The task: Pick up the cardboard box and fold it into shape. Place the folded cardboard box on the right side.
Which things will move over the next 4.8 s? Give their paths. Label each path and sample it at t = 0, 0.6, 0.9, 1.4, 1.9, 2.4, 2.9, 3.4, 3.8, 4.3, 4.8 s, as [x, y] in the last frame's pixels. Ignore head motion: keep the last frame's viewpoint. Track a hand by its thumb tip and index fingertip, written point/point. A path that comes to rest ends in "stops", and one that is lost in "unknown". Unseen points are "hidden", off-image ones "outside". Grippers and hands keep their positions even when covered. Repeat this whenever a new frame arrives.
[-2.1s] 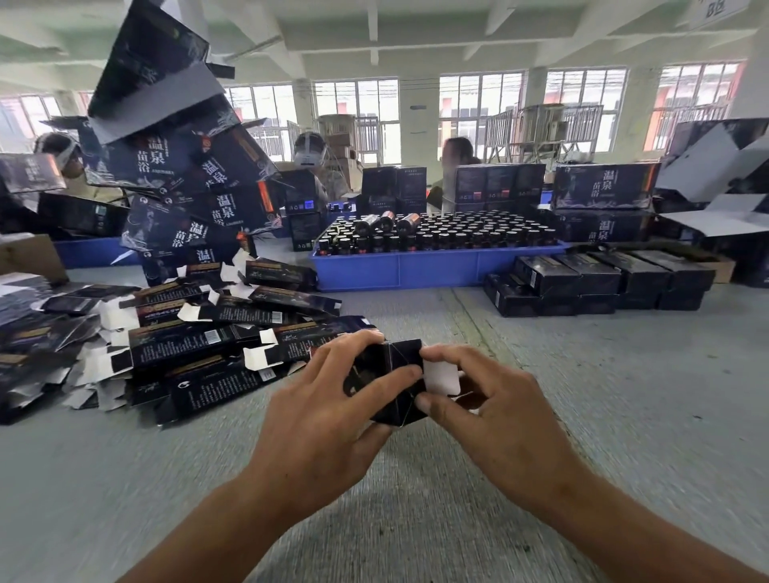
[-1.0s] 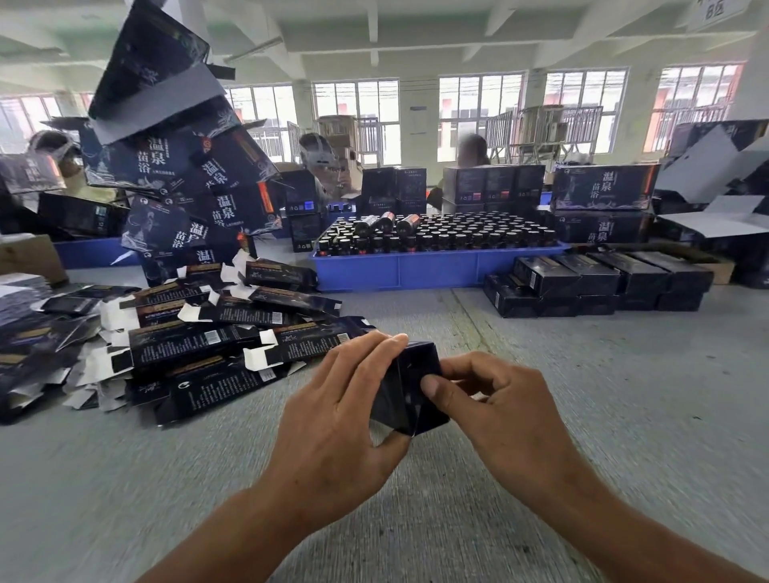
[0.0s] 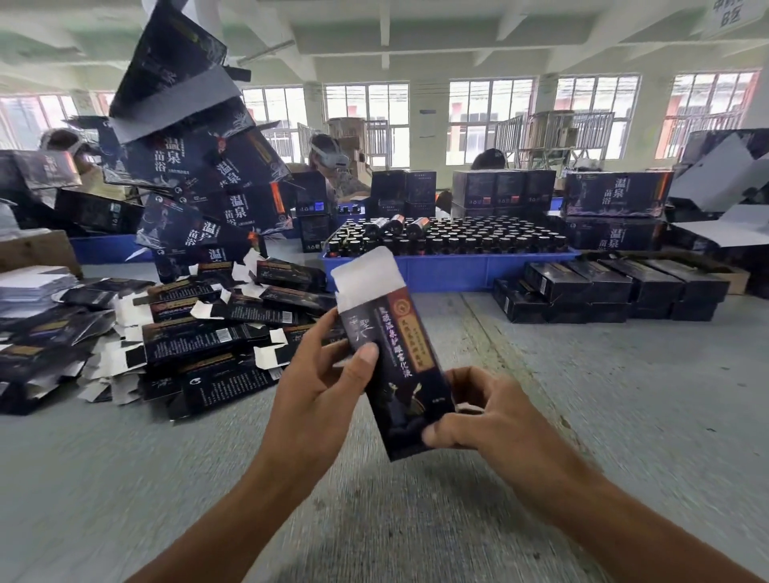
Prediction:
black printed cardboard box: [394, 367] [419, 408] [419, 412] [419, 410] [420, 410] [419, 395] [421, 358] [514, 266] [525, 283] stops
black printed cardboard box: [300, 343] [300, 343] [300, 343] [300, 343] [300, 343] [300, 343] [300, 343] [300, 343] [300, 343] [300, 343] [331, 337]
left hand: [373, 352]/[355, 303] [401, 381]/[399, 338] [391, 365]/[399, 350] [390, 364]/[398, 343] [386, 362]/[401, 329] [400, 368]/[400, 328] [381, 366]/[367, 323] [409, 422]/[438, 386] [404, 418]/[417, 388] [348, 366]/[322, 332] [359, 344]/[323, 312]
right hand: [425, 439]/[423, 392] [455, 364]/[438, 325] [463, 365]/[447, 338] [462, 358]/[446, 333] [463, 362]/[443, 344] [426, 388]/[442, 318] [428, 401]/[428, 358] [512, 273]/[519, 267] [443, 309]/[452, 298] [445, 371]/[438, 348] [437, 394]/[444, 371]

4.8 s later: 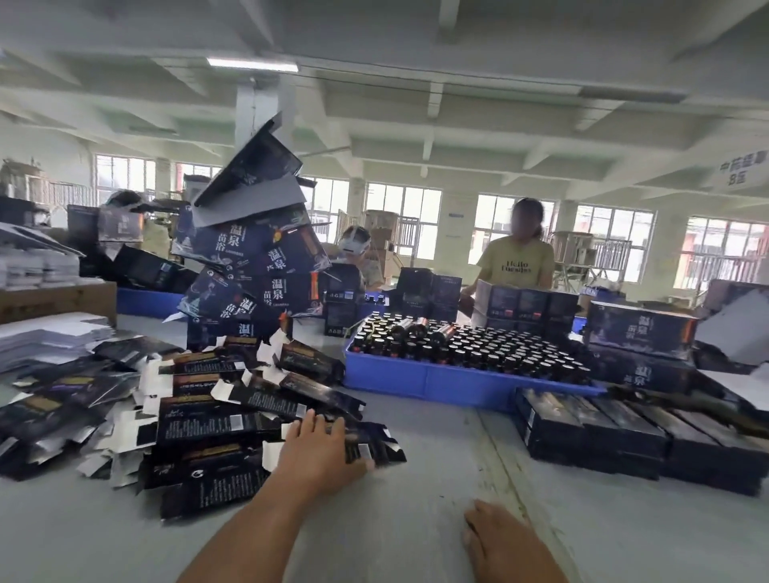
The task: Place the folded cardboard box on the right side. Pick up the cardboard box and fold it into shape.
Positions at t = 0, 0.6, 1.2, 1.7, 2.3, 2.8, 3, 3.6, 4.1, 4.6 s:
black printed cardboard box: [342, 446] [373, 459] [396, 527] [388, 515] [406, 508] [400, 509] [399, 508] [400, 502] [400, 499] [411, 514]
left hand: [370, 459]/[338, 414] [377, 465]/[390, 452] outside/[409, 455] [410, 561]/[393, 467] [426, 564]/[438, 475] [413, 561]/[425, 494] [410, 564]/[422, 493] [401, 552]/[418, 480] [406, 547]/[416, 482] [419, 564]/[409, 451]
right hand: [448, 540]/[457, 510] [495, 493]/[485, 522] [463, 515]/[461, 483] [457, 515]/[467, 513] [456, 513]/[457, 443] [455, 507]/[473, 443] [454, 510]/[438, 478] [430, 530]/[430, 473] [442, 535]/[432, 487] [437, 515]/[437, 503]

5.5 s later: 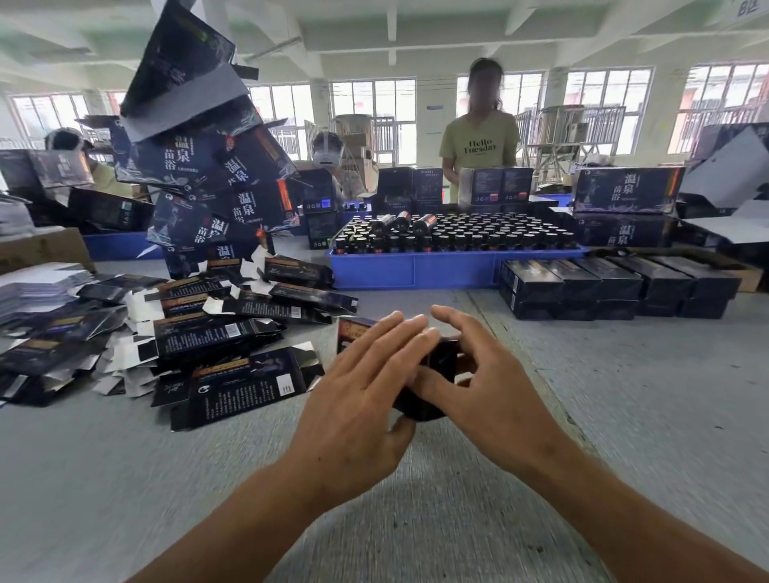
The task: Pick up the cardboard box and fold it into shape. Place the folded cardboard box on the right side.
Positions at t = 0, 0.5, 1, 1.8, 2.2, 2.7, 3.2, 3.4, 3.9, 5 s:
black printed cardboard box: [408, 370] [391, 355] [409, 386] [406, 390] [406, 391] [405, 389] [409, 376] [400, 359] [470, 315] [498, 292]
left hand: [420, 412]/[427, 327] [367, 334]/[342, 299] [398, 370]/[391, 317] [373, 340]/[389, 320] [372, 337]/[378, 324] [374, 344]/[385, 322] [392, 367]/[380, 308] [379, 348]/[353, 303] [414, 391]/[411, 353] [405, 407]/[414, 408]
right hand: [402, 367]/[425, 304] [418, 417]/[414, 372] [439, 337]/[430, 303] [436, 337]/[432, 310] [442, 334]/[437, 317] [441, 340]/[433, 332] [413, 373]/[433, 306] [375, 430]/[400, 351] [460, 335]/[478, 319] [360, 317]/[370, 290]

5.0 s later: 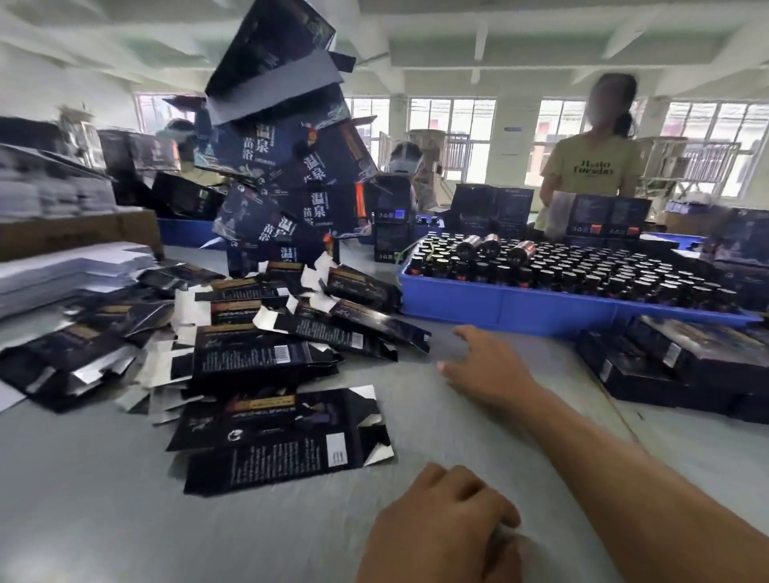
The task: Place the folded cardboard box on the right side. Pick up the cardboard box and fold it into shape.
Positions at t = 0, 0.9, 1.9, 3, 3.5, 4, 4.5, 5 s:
black printed cardboard box: [375, 322] [475, 377] outside outside outside outside outside outside
left hand: [527, 557]/[528, 546] [543, 563]/[548, 502] outside/[567, 446] outside/[666, 518] outside/[659, 509] outside/[653, 537] outside/[640, 448] outside/[661, 472]
right hand: [438, 363]/[453, 329] [560, 369]/[545, 351] [714, 551]/[718, 537] [736, 558]/outside [723, 575]/[668, 505] outside/[688, 524] outside/[711, 571] outside/[712, 571]

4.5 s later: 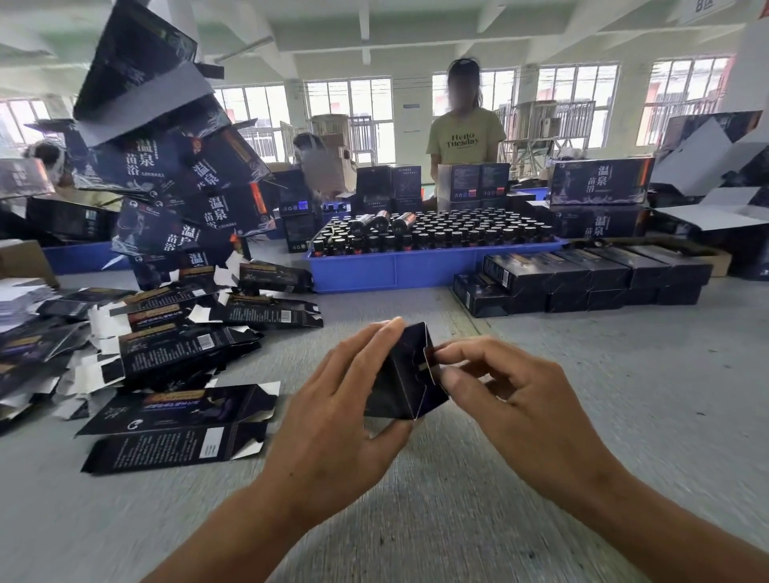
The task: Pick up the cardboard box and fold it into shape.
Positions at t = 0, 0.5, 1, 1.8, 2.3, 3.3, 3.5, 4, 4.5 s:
black printed cardboard box: [400, 375] [415, 384] [412, 381] [404, 384] [421, 414] [424, 411] [424, 411] [414, 396] [398, 389]
left hand: [418, 421]/[398, 315] [430, 433]/[414, 326] [429, 428]/[410, 320] [383, 365]/[355, 303] [382, 363]/[394, 338] [381, 356]/[379, 322] [381, 365]/[398, 337] [407, 398]/[379, 316] [377, 367]/[353, 326]
right hand: [444, 377]/[431, 362] [440, 378]/[441, 366] [435, 381]/[437, 348] [419, 400]/[433, 347] [455, 367]/[435, 324] [467, 356]/[448, 334] [465, 356]/[444, 338] [429, 388]/[439, 310] [402, 443]/[409, 382]

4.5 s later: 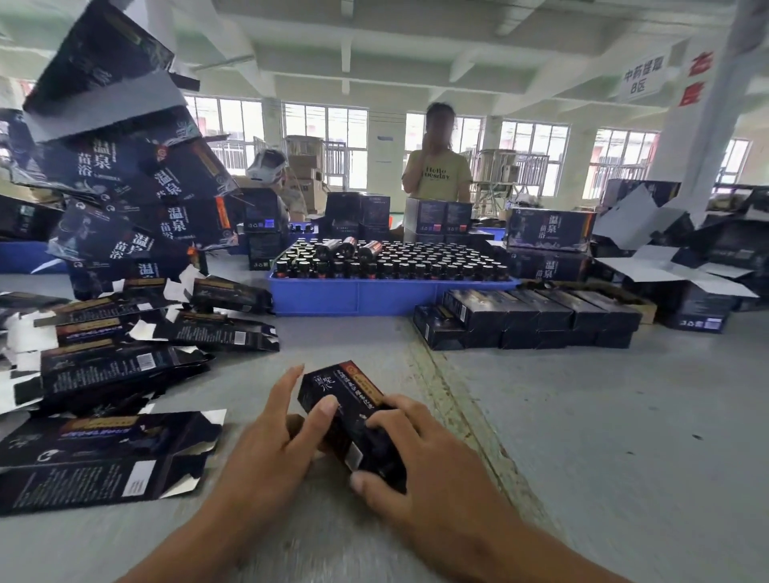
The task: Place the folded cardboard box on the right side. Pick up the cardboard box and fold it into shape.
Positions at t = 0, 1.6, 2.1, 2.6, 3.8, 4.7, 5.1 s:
black printed cardboard box: [352, 421] [441, 311] stops
black printed cardboard box: [102, 460] hidden hidden [301, 436] [314, 416] [324, 410] [323, 400]

